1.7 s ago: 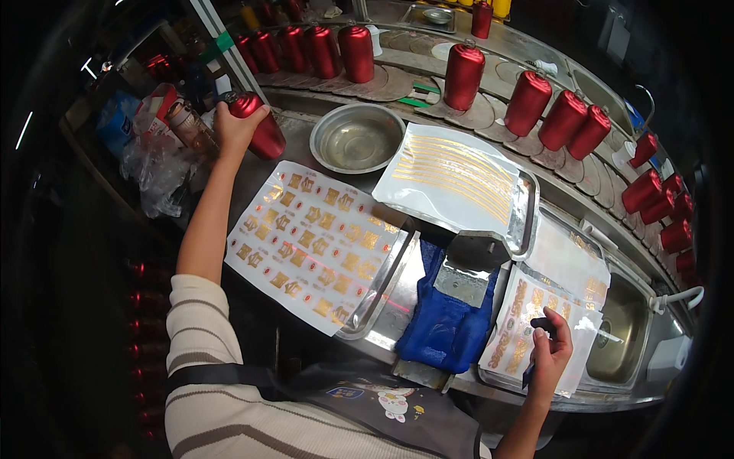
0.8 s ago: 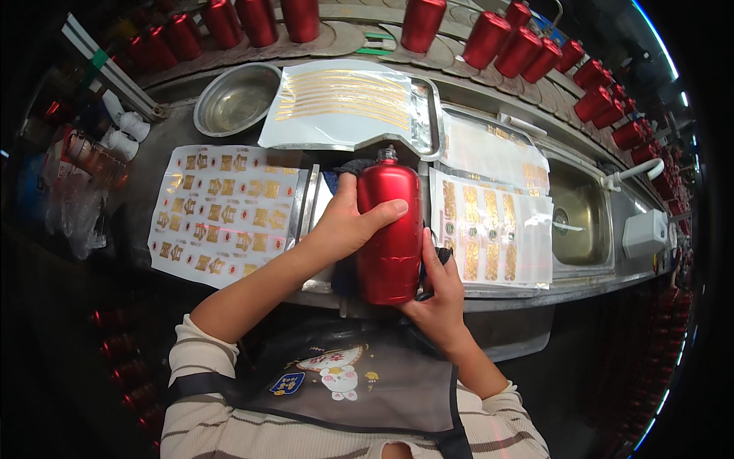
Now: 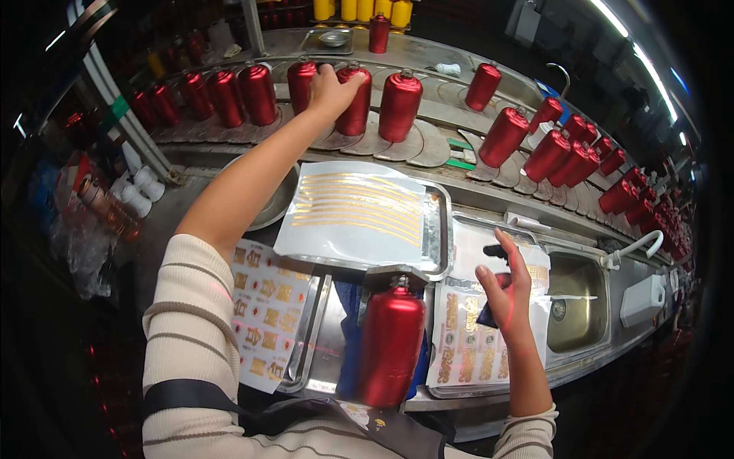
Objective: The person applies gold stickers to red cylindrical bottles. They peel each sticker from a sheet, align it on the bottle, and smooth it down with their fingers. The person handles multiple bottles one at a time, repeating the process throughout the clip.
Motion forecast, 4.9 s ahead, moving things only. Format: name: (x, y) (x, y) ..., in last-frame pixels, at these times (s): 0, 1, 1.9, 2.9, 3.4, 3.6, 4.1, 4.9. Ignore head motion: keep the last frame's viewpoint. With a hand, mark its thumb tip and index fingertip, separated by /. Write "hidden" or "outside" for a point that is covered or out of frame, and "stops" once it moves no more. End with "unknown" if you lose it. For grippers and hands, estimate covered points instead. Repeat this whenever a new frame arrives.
red bottle: (391, 342) (391, 342) (391, 342) (391, 342) (391, 342) (391, 342) (387, 340) (377, 352)
red bottle: (353, 103) (440, 126) (164, 198) stops
red bottle: (502, 138) (483, 133) (474, 133) (315, 210) (143, 228) (141, 227) (148, 236) (148, 236)
small blue scraper: (487, 314) (496, 150) (492, 147) (410, 294) (527, 352) (484, 396) (466, 400) (439, 404)
left hand: (368, 78)/(334, 74) (429, 84)/(429, 91) (150, 163)/(148, 171) (363, 251)/(311, 148) (149, 212)/(116, 222) (145, 212)/(115, 220) (383, 368)/(364, 303) (295, 193)/(278, 192)
right hand: (480, 272)/(499, 232) (480, 119)/(508, 119) (473, 113)/(500, 110) (364, 256)/(390, 143) (520, 305)/(520, 279) (472, 357)/(481, 320) (405, 387)/(423, 334) (434, 374)/(446, 331)

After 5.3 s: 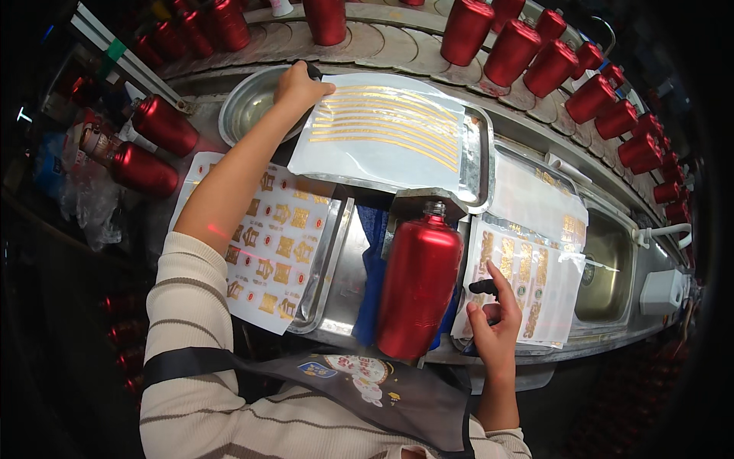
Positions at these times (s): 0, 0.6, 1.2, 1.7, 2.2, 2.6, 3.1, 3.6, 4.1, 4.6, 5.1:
red bottle: (419, 285) (419, 285) (419, 285) (419, 285) (419, 285) (419, 285) (419, 285) (412, 268) (420, 258) (425, 253) (428, 246)
gold strip sticker: hidden hidden (525, 135) (422, 325) (420, 305) (423, 307) (421, 307) (417, 300) (423, 301) (431, 306) (429, 305)
small blue scraper: hidden hidden (565, 227) (470, 371) (453, 354) (455, 356) (454, 354) (448, 346) (452, 350) (459, 365) (460, 362)
left hand: (334, 89)/(307, 75) (321, 86)/(306, 77) (522, 114)/(519, 77) (389, 318)/(390, 278) (394, 300)/(388, 270) (396, 301)/(392, 272) (395, 300)/(391, 273) (427, 312)/(398, 263) (401, 289)/(400, 256) (407, 300)/(396, 256) (401, 294)/(394, 257)
right hand: (472, 307)/(489, 264) (473, 303)/(490, 262) (531, 173)/(520, 162) (451, 333)/(460, 332) (445, 310)/(448, 316) (447, 311)/(450, 316) (447, 310)/(450, 316) (438, 303)/(449, 308) (441, 304)/(451, 310) (457, 315)/(462, 323) (460, 313)/(464, 323)

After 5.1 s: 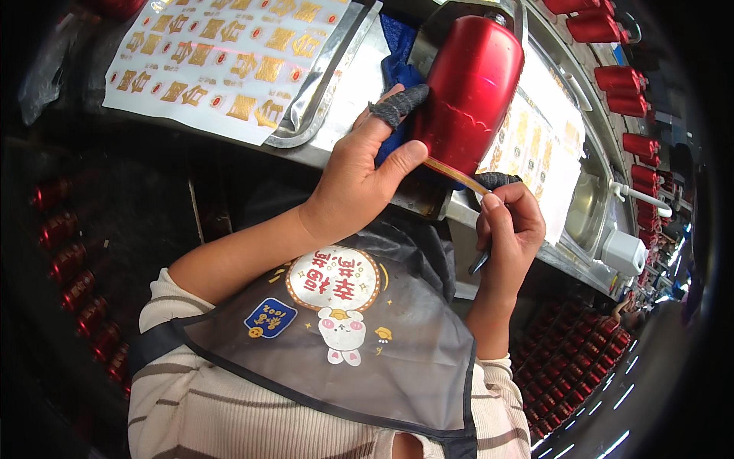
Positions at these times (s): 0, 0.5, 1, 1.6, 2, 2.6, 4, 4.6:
red bottle: (467, 96) (462, 97) (458, 93) (454, 92) (454, 92) (455, 92) (447, 89) (454, 92)
gold strip sticker: (452, 173) (443, 174) (448, 175) (434, 171) (436, 171) (438, 172) (427, 169) (441, 170)
small blue scraper: (479, 260) (471, 256) (466, 247) (471, 258) (472, 252) (466, 248) stops
left hand: (422, 148)/(415, 102) (388, 193)/(381, 166) (392, 186)/(429, 168) (385, 180)/(401, 135) (389, 179)/(417, 157) (424, 174)/(456, 130) (384, 180)/(400, 132) (399, 180)/(432, 168)
right hand: (487, 195)/(489, 208) (476, 192)/(480, 203) (468, 185)/(472, 196) (470, 192)/(471, 198) (472, 188)/(471, 194) (464, 187)/(462, 189) (466, 188)/(465, 192) (468, 180)/(468, 186)

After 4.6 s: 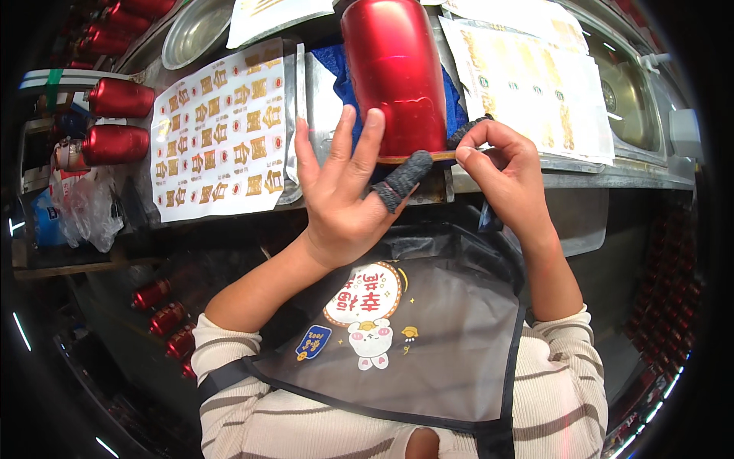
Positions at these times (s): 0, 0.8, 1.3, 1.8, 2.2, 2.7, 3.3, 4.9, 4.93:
gold strip sticker: (427, 156) (422, 160) (434, 156) (419, 161) (412, 157) (406, 161) (410, 158) (403, 160) (403, 160)
small blue scraper: (486, 216) (488, 220) (488, 218) (489, 227) (486, 216) (459, 215) (425, 215) (433, 205) (433, 204)
left hand: (397, 183)/(412, 160) (391, 195)/(379, 164) (417, 166)/(415, 125) (386, 196)/(376, 167) (399, 181)/(419, 156) (388, 194)/(368, 147) (388, 199)/(376, 166) (384, 194)/(384, 162) (384, 193)/(385, 161)
right hand: (459, 150)/(463, 155) (460, 159)/(462, 161) (455, 156)/(456, 156) (463, 160)/(465, 161) (460, 152)/(460, 154) (434, 166)/(453, 141) (403, 154)/(448, 119) (408, 155)/(438, 111) (411, 154)/(437, 111)

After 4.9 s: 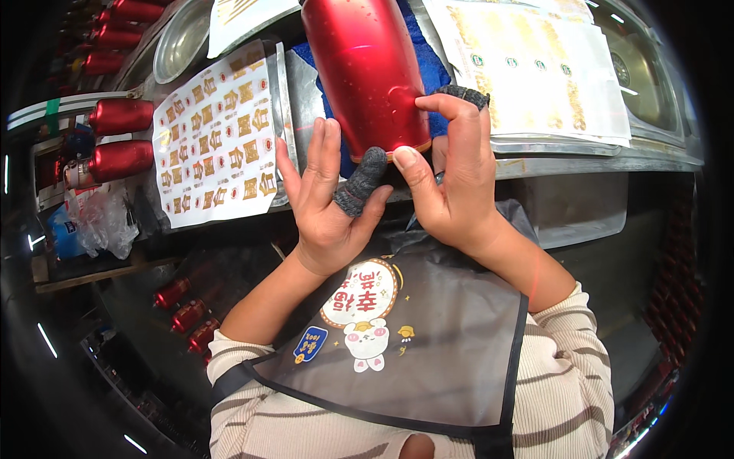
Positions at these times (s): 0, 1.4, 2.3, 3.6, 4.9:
red bottle: (367, 71) (368, 70) (382, 65) (372, 85) (378, 68)
gold strip sticker: (392, 154) (389, 153) (406, 153) (395, 175) (398, 160)
gold text label sticker: hidden hidden hidden (566, 17) (560, 32)
small blue scraper: (424, 201) (441, 187) hidden (599, 43) (597, 111)
left hand: (379, 188)/(375, 156) (387, 152)/(356, 89) (399, 148)/(350, 69) (405, 177)/(312, 85) (415, 154)/(328, 64)
right hand: (398, 148)/(422, 99) (435, 190)/(424, 168) (439, 193)/(413, 181) (577, 10)/(583, 17) (572, 35)/(573, 40)

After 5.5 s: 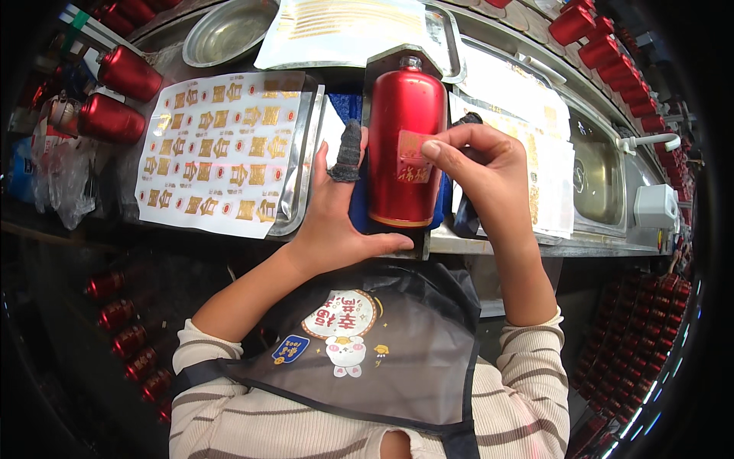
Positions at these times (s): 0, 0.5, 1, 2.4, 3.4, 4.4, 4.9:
gold text label sticker: (414, 158) (415, 142) (415, 137) (414, 135) (412, 138) (409, 144) (408, 144)
small blue scraper: (466, 218) (452, 195) (453, 187) (456, 209) hidden (401, 123) (434, 195)
left hand: (404, 224)/(366, 129) (406, 149)/(378, 111) (405, 140)/(384, 125) (395, 134)/(381, 112) (405, 149)/(379, 106) (363, 144)/(376, 110) (363, 136)/(376, 105)
right hand: (427, 147)/(429, 148) (425, 127)/(430, 125) (423, 120)/(429, 120) (430, 136)/(448, 107) (425, 140)/(448, 110) (415, 163)/(411, 159) (439, 170)/(439, 158)

